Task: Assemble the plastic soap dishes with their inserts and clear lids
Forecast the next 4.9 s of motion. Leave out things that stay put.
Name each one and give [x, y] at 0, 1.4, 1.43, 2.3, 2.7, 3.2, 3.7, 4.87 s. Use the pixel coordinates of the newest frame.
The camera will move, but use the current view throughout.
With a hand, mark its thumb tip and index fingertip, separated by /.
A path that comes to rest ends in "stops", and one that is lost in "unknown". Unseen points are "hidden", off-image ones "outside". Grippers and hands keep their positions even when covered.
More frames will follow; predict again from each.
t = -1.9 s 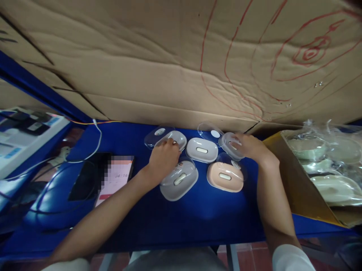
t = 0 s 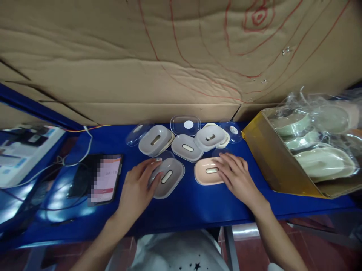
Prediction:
peach slotted soap tray: [211, 171] [218, 159] [217, 159] [210, 158] stops
gray slotted soap tray: [166, 177] [175, 175] [175, 174] [167, 176] [160, 157] [160, 152] [145, 153] [165, 141]
cream soap dish base: hidden hidden hidden [177, 189] [190, 175] [193, 149] [200, 146] [218, 121]
clear lid with sticker: [158, 167] [149, 166] stops
clear lid with sticker: [225, 160] [244, 158] stops
left hand: [159, 174]/[161, 164] [174, 187]/[176, 185] [172, 187]/[175, 185] [157, 188]/[162, 184] [158, 172]/[160, 169] [165, 166]/[160, 150] [148, 163]/[134, 147] [155, 154]/[155, 150]
right hand: [221, 174]/[212, 165] [221, 175]/[218, 162] [221, 175]/[217, 162] [182, 192]/[185, 176] [202, 180]/[207, 182] [208, 170]/[205, 156] [214, 157]/[214, 146] [183, 160]/[179, 151]

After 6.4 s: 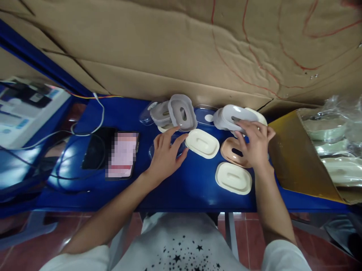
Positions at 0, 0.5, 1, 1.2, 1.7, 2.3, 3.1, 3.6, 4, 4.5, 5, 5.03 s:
peach slotted soap tray: [234, 151] [234, 151] [234, 151] [237, 151] [233, 162] [229, 171] [192, 183] [193, 178] [188, 180] [194, 185] stops
gray slotted soap tray: [238, 118] [258, 125] stops
cream soap dish base: [233, 178] [230, 175] [198, 179] [188, 178] [187, 178] [187, 183] hidden hidden hidden hidden hidden hidden
clear lid with sticker: [167, 150] [167, 150] [167, 150] [167, 150] [167, 150] [167, 150] [167, 150] [168, 150] [180, 163] [192, 185] [193, 182] [193, 182]
left hand: [186, 146]/[186, 135] [165, 166]/[160, 148] [189, 194]/[193, 184] [175, 190]/[182, 180] [187, 187]/[190, 173] [181, 195]/[188, 177] [171, 184]/[173, 163] [170, 166]/[165, 144] [179, 184]/[175, 158] [186, 201]/[195, 181] [183, 197]/[193, 174] [183, 197]/[193, 174]
right hand: [237, 131]/[235, 123] [235, 185]/[230, 177] [223, 172]/[220, 158] [233, 165]/[233, 153] [238, 178]/[237, 166] [227, 183]/[232, 166] [200, 197]/[190, 189] [201, 191]/[192, 180] [196, 194]/[186, 183] [209, 198]/[211, 186] [205, 197]/[201, 184] [205, 197]/[201, 185]

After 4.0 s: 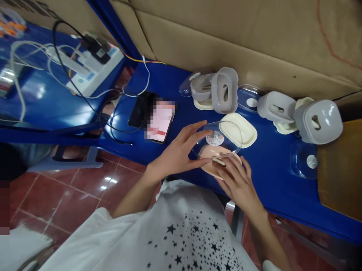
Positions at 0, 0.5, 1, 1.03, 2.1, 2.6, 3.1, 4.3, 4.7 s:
peach slotted soap tray: [215, 160] [223, 166] [220, 164] [220, 164] [217, 160] [195, 121] [193, 118] stops
gray slotted soap tray: [225, 90] [225, 90] [225, 90] [225, 90] [225, 90] [225, 90] [225, 90] [245, 148] [226, 158]
cream soap dish base: [239, 130] [239, 130] [239, 130] [239, 130] [239, 130] [247, 131] [231, 145] [221, 162] hidden
clear lid with sticker: [217, 140] [222, 166] [220, 163] [220, 163] [217, 159] [195, 119] [194, 116] stops
left hand: [210, 160]/[215, 133] [211, 178]/[227, 162] [207, 174]/[223, 156] [207, 174]/[223, 156] [208, 170]/[216, 159] [190, 135]/[198, 124] [216, 162]/[226, 156] [213, 170]/[223, 162] [214, 170]/[223, 159]
right hand: [219, 176]/[213, 163] [232, 183]/[244, 172] [227, 181]/[231, 168] [227, 182]/[231, 168] [222, 175]/[220, 161] [219, 116]/[221, 101] [235, 160]/[230, 145] [247, 165]/[246, 155] [233, 175]/[224, 166]

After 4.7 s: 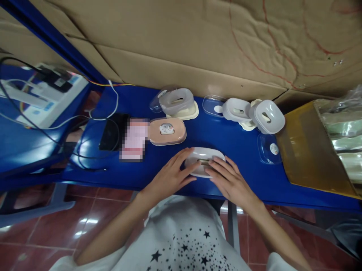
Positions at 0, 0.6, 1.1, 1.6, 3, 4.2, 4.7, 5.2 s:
gray slotted soap tray: [205, 162] [204, 162] [199, 150] [202, 159] [216, 128] stops
gray slotted soap tray: [269, 117] [269, 117] [269, 117] [269, 117] [205, 167] [203, 166] [200, 168] [199, 167]
clear lid with sticker: [270, 148] [270, 148] [243, 154] [217, 154] [217, 125] stops
left hand: [195, 176]/[201, 163] [193, 174]/[198, 165] [187, 162]/[193, 157] [191, 170]/[195, 156] [201, 185]/[208, 173] [197, 184]/[199, 176] [187, 182]/[195, 177] [186, 180]/[195, 174]
right hand: [214, 176]/[204, 170] [213, 180]/[202, 170] [248, 170]/[245, 157] [225, 170]/[224, 155] [219, 186]/[217, 168] [213, 187]/[212, 173] [214, 187]/[203, 180] [212, 183]/[200, 178]

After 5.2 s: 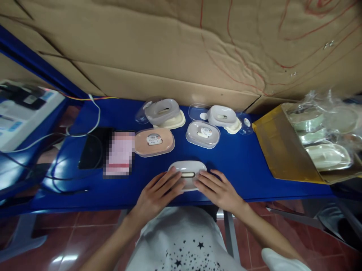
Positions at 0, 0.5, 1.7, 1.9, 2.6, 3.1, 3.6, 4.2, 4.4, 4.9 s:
gray slotted soap tray: [188, 175] [187, 175] [180, 165] [182, 163] [245, 142] stops
gray slotted soap tray: [222, 116] [222, 116] [222, 116] [222, 116] [222, 116] [196, 165] [179, 163] [177, 156] [193, 164] [198, 172]
cream soap dish base: [234, 126] [234, 126] [234, 126] [234, 126] [234, 126] [234, 126] [228, 118] [197, 173] [203, 181] hidden
clear lid with sticker: [245, 123] [249, 123] [183, 163] [185, 161] [248, 141] stops
left hand: [178, 189]/[186, 182] [180, 185]/[188, 179] [183, 179]/[183, 156] [184, 180]/[184, 156] [187, 183]/[193, 168] [187, 187]/[188, 170] [173, 180]/[174, 171] [171, 173]/[170, 163] [184, 182]/[187, 171] [187, 188]/[193, 178]
right hand: [204, 189]/[192, 185] [235, 145]/[238, 131] [201, 177]/[189, 168] [195, 179]/[187, 169] [228, 137]/[230, 123] [208, 178]/[195, 172] [227, 122]/[232, 125] [211, 187]/[204, 178] [213, 184]/[215, 168] [212, 187]/[203, 180]

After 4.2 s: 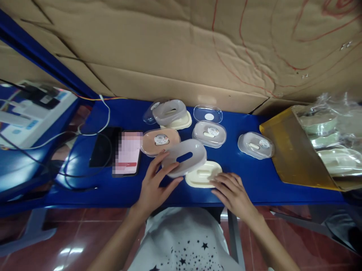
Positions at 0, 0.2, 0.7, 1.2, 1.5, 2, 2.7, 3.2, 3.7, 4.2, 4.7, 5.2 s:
gray slotted soap tray: [184, 157] [200, 166] [204, 174] [204, 175] [204, 175] [204, 175] [205, 175] [205, 174] [204, 174] [204, 175] [203, 174] [223, 150]
cream soap dish base: [204, 175] [209, 183] hidden hidden hidden hidden hidden hidden hidden hidden hidden hidden
clear lid with sticker: [208, 114] [208, 114] [208, 114] [208, 114] [209, 114] [210, 170] [207, 173] [207, 172] [206, 174] [207, 174] [205, 175] [225, 149]
left hand: [178, 174]/[178, 164] [191, 184]/[194, 173] [193, 189]/[200, 180] [194, 190]/[201, 177] [185, 189]/[191, 176] [196, 187]/[211, 180] [200, 192]/[204, 181] [197, 189]/[204, 181] [196, 191]/[201, 182] [192, 185]/[196, 173] [169, 121]/[161, 102] [161, 114]/[160, 104]
right hand: [217, 190]/[211, 180] [220, 186]/[223, 171] [218, 189]/[210, 182] [228, 144]/[220, 134] [219, 122]/[216, 124] [234, 162]/[223, 159] [216, 190]/[206, 183] [218, 189]/[205, 185] [220, 189]/[219, 176] [224, 189]/[223, 177] [214, 189]/[209, 181] [228, 162]/[229, 150]

